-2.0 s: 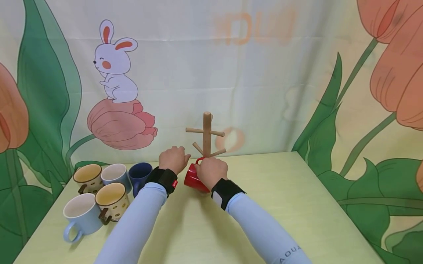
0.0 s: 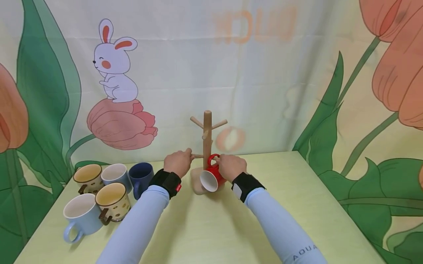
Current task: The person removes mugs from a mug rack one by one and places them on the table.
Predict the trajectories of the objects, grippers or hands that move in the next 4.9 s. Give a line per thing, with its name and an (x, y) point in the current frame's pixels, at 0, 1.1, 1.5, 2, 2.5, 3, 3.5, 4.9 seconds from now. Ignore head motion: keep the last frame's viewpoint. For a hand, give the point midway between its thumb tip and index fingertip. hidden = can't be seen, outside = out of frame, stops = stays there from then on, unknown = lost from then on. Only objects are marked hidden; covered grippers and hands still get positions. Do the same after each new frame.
red mug with white interior: (212, 177) (217, 174) (218, 174) (218, 174) (218, 174) (216, 174) (214, 174) (222, 184)
left hand: (189, 155) (191, 159) (187, 165) (184, 174) (183, 176) (182, 177) (182, 179) (186, 184)
right hand: (214, 160) (216, 156) (222, 155) (225, 165) (217, 169) (213, 171) (211, 172) (215, 176)

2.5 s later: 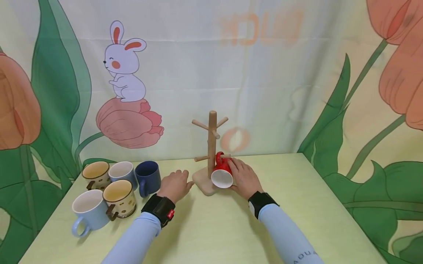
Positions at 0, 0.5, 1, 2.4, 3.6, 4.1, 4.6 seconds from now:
red mug with white interior: (222, 174) (220, 174) (218, 174) (226, 183) (215, 215) (218, 215) (219, 207)
left hand: (188, 175) (187, 176) (187, 178) (190, 183) (205, 195) (202, 201) (202, 201)
right hand: (222, 169) (217, 171) (216, 172) (219, 176) (210, 200) (213, 199) (217, 188)

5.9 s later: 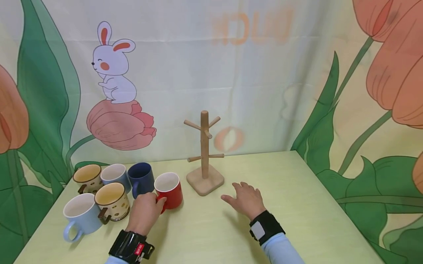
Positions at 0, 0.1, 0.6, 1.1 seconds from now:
red mug with white interior: (169, 191) (165, 191) (149, 197) (144, 199)
left hand: (164, 195) (161, 196) (148, 200) (144, 202)

